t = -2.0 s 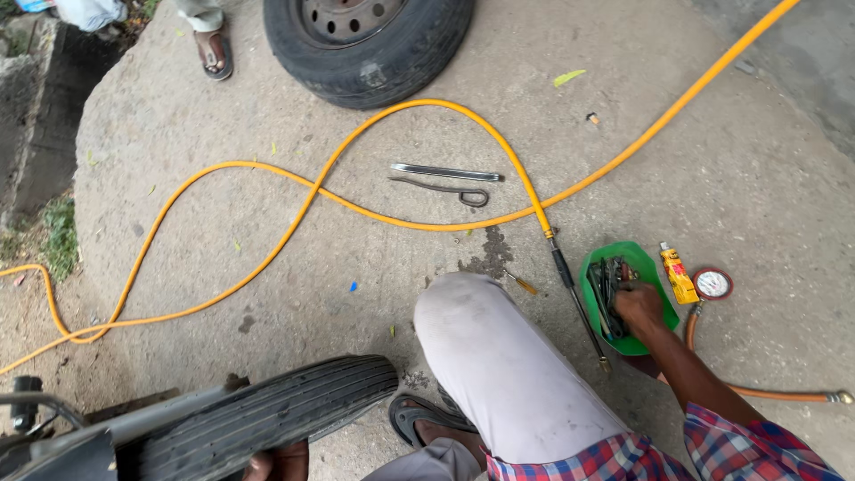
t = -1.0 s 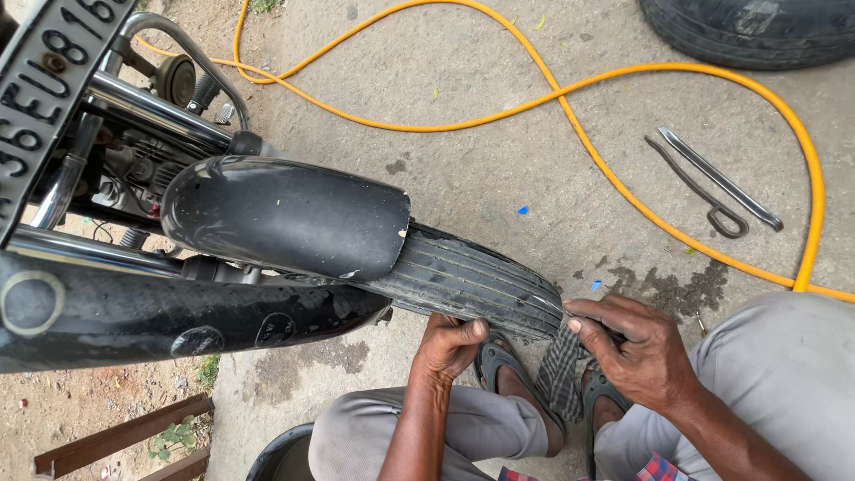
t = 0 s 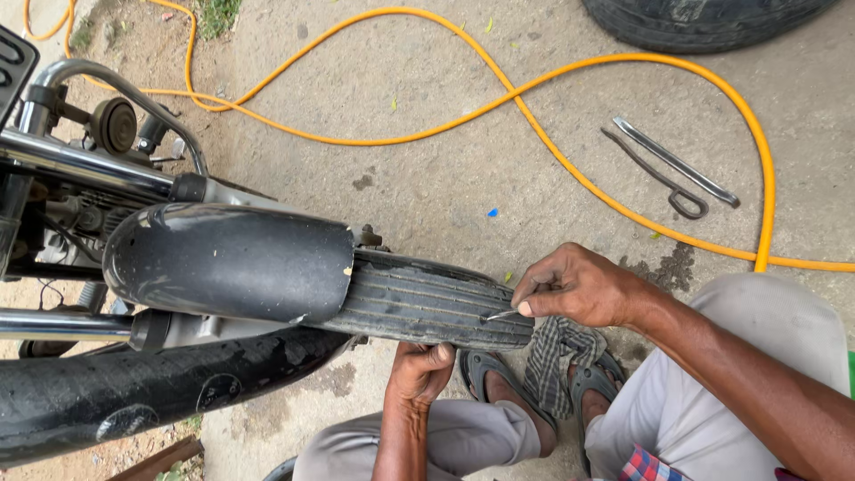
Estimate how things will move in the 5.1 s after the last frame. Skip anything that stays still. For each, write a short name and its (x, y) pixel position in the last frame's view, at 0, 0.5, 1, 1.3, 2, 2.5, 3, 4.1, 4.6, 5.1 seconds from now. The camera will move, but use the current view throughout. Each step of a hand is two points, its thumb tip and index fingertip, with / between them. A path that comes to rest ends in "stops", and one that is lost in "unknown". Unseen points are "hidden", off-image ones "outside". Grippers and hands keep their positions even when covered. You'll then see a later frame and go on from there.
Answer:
thin metal pick tool: (510, 313) (494, 323) (473, 317) (480, 313) (480, 309) (483, 311) (468, 300) (468, 305) (466, 298) (476, 309)
motorcycle front wheel with black tyre: (414, 301) (411, 298) (393, 302) (400, 309) (402, 304) (406, 302) (401, 301) (394, 306) (388, 303) (388, 302)
left hand: (446, 349)/(448, 305) (436, 343)/(438, 306) (414, 337)/(417, 297) (420, 347)/(432, 310) (423, 348)/(430, 309) (424, 352)/(427, 306) (424, 344)/(429, 303) (416, 336)/(419, 296) (413, 329)/(410, 291) (412, 333)/(411, 294)
right hand: (526, 314)/(518, 309) (501, 334)/(496, 322) (484, 326)/(480, 320) (496, 317)/(490, 315) (493, 307)/(489, 307) (495, 308)/(493, 306) (491, 288)/(488, 285) (473, 305)/(476, 306) (475, 302)/(475, 301) (477, 308)/(475, 310)

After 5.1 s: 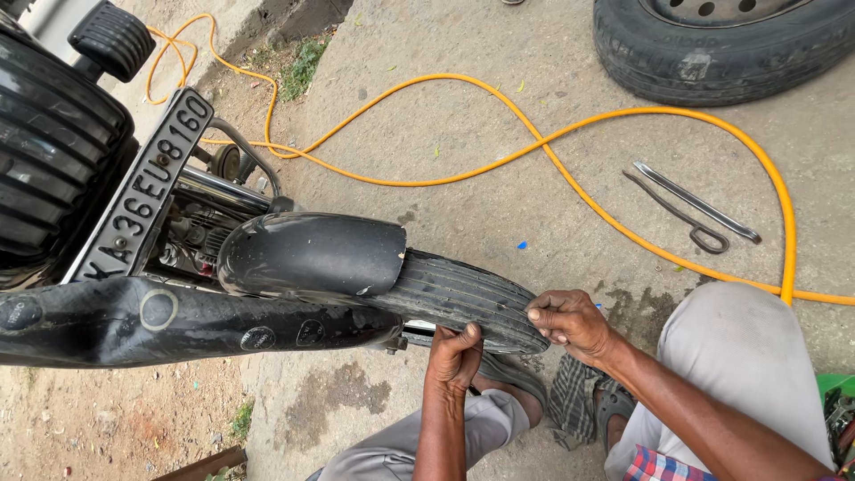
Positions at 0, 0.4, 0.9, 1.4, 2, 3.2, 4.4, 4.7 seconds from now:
thin metal pick tool: (530, 315) (538, 328) (535, 329) (543, 319) (579, 281) (545, 291) (558, 300) (553, 292)
motorcycle front wheel with black tyre: (452, 302) (455, 306) (456, 307) (455, 304) (456, 305) (456, 296) (483, 290) (482, 291)
left hand: (473, 329)/(471, 299) (472, 332)/(474, 304) (475, 330)/(472, 303) (474, 327)/(468, 299) (478, 323)/(472, 294) (476, 306)/(474, 278) (497, 329)/(493, 298) (500, 329)/(494, 296)
right hand: (531, 314)/(529, 317) (534, 326)/(535, 333) (531, 325)/(531, 332) (542, 313)/(537, 322) (589, 287)/(587, 276) (550, 307)/(538, 284) (574, 314)/(561, 298) (582, 311)/(560, 289)

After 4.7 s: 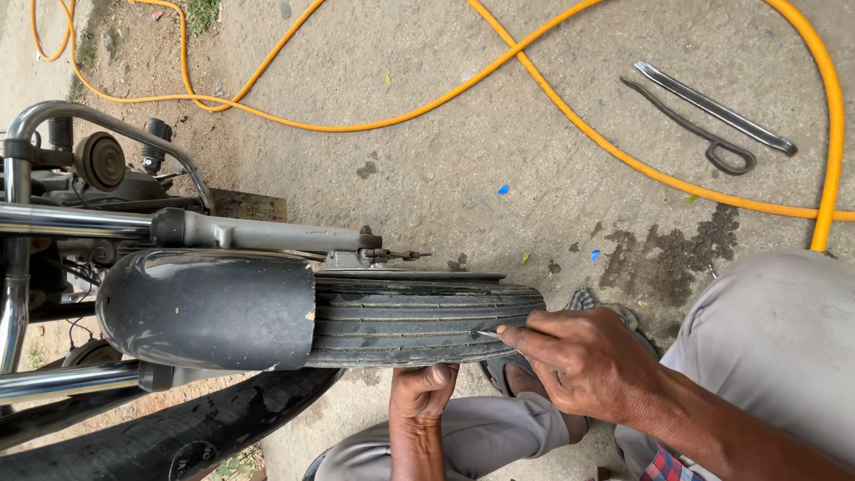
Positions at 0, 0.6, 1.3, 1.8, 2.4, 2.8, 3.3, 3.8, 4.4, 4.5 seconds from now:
thin metal pick tool: (496, 334) (483, 345) (467, 344) (458, 339) (458, 337) (460, 339) (465, 334) (474, 317) (466, 321) (465, 322)
motorcycle front wheel with black tyre: (414, 321) (404, 323) (390, 331) (387, 334) (382, 348) (386, 348) (392, 345) (382, 349) stops
left hand: (438, 372)/(431, 321) (438, 365)/(429, 317) (441, 360)/(432, 331) (442, 353)/(433, 326) (433, 359)/(424, 330) (439, 357)/(431, 331) (442, 356)/(434, 328) (441, 353)/(420, 328) stops
right hand: (533, 358)/(504, 331) (520, 373)/(487, 348) (485, 355)/(469, 341) (485, 354)/(466, 335) (481, 352)/(468, 331) (485, 354)/(471, 333) (484, 341)/(470, 328) (482, 330)/(473, 312) (480, 337)/(474, 315) (479, 337)/(472, 313)

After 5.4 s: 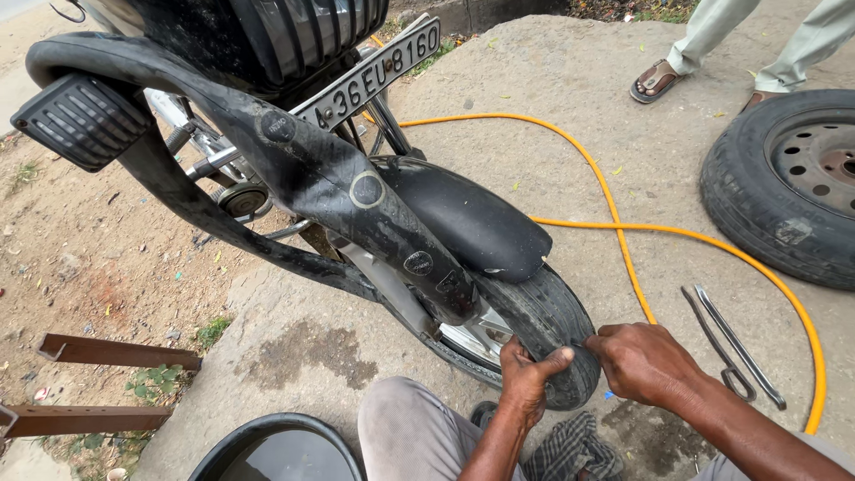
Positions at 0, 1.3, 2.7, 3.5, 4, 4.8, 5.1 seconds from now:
motorcycle front wheel with black tyre: (501, 325) (517, 292) (530, 264) (538, 274) (566, 265) (549, 261) (545, 261)
left hand: (570, 352)/(555, 329) (598, 302)/(593, 287) (490, 252)/(477, 247) (489, 231)/(479, 231) (509, 265)/(474, 257) (553, 347)/(551, 350) (549, 342)/(537, 344)
right hand: (609, 356)/(586, 345) (604, 351)/(628, 313) (644, 272)/(698, 226) (618, 331)/(667, 316) (571, 349)/(596, 351) (591, 320)/(608, 337) (593, 334)/(606, 333)

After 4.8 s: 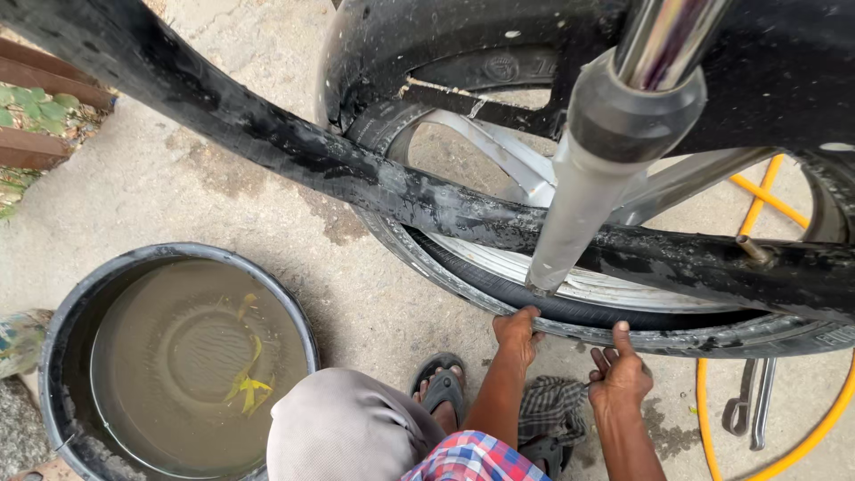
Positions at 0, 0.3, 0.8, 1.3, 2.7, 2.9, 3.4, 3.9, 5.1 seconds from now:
motorcycle front wheel with black tyre: (601, 214) (597, 212) (591, 212) (594, 212) (595, 206) (594, 203) (594, 200) (594, 203) (597, 196)
left hand: (538, 311)/(531, 308) (542, 312)/(520, 297) (557, 323)/(549, 321) (559, 317)/(548, 308) (555, 311)/(546, 304) (557, 309)/(548, 301) (557, 308)/(550, 300) (545, 294)/(541, 305) (541, 300)/(532, 296)
right hand: (617, 326)/(616, 344) (603, 335)/(615, 338) (589, 328)/(604, 328) (596, 314)/(584, 300) (588, 346)/(564, 308) (586, 341)/(565, 305) (588, 349)/(570, 305) (591, 335)/(562, 308) (635, 338)/(603, 314)

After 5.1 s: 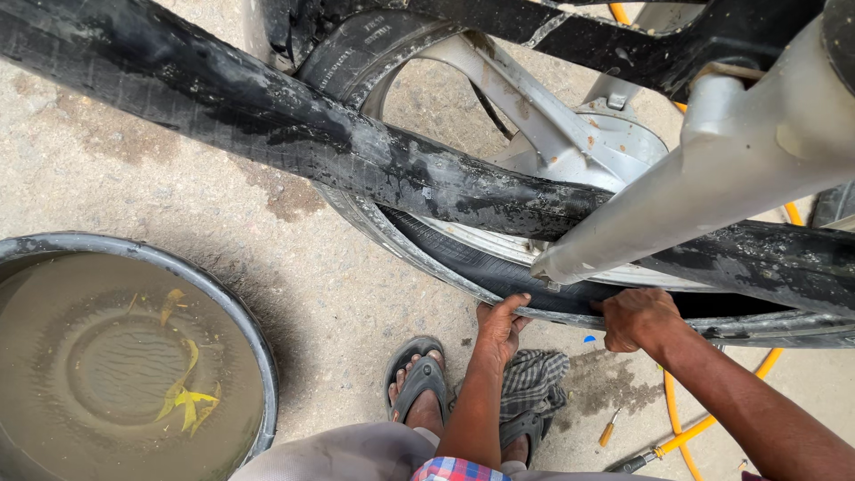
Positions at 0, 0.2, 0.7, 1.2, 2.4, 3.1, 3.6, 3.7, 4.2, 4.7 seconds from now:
motorcycle front wheel with black tyre: (588, 174) (590, 172) (594, 170) (588, 171) (601, 169) (617, 159) (611, 156) stops
left hand: (527, 296)/(512, 287) (527, 296)/(510, 288) (527, 296)/(502, 290) (565, 292)/(542, 306) (569, 311)/(557, 295) (571, 311)/(558, 297) (570, 311)/(556, 293) stops
right hand: (635, 337)/(593, 305) (614, 338)/(572, 303) (595, 340)/(569, 301) (617, 329)/(579, 304) (603, 313)/(605, 305) (589, 305)/(597, 292) (600, 312)/(606, 315) (596, 313)/(609, 316) (595, 310)/(607, 320) (592, 303)/(605, 311)

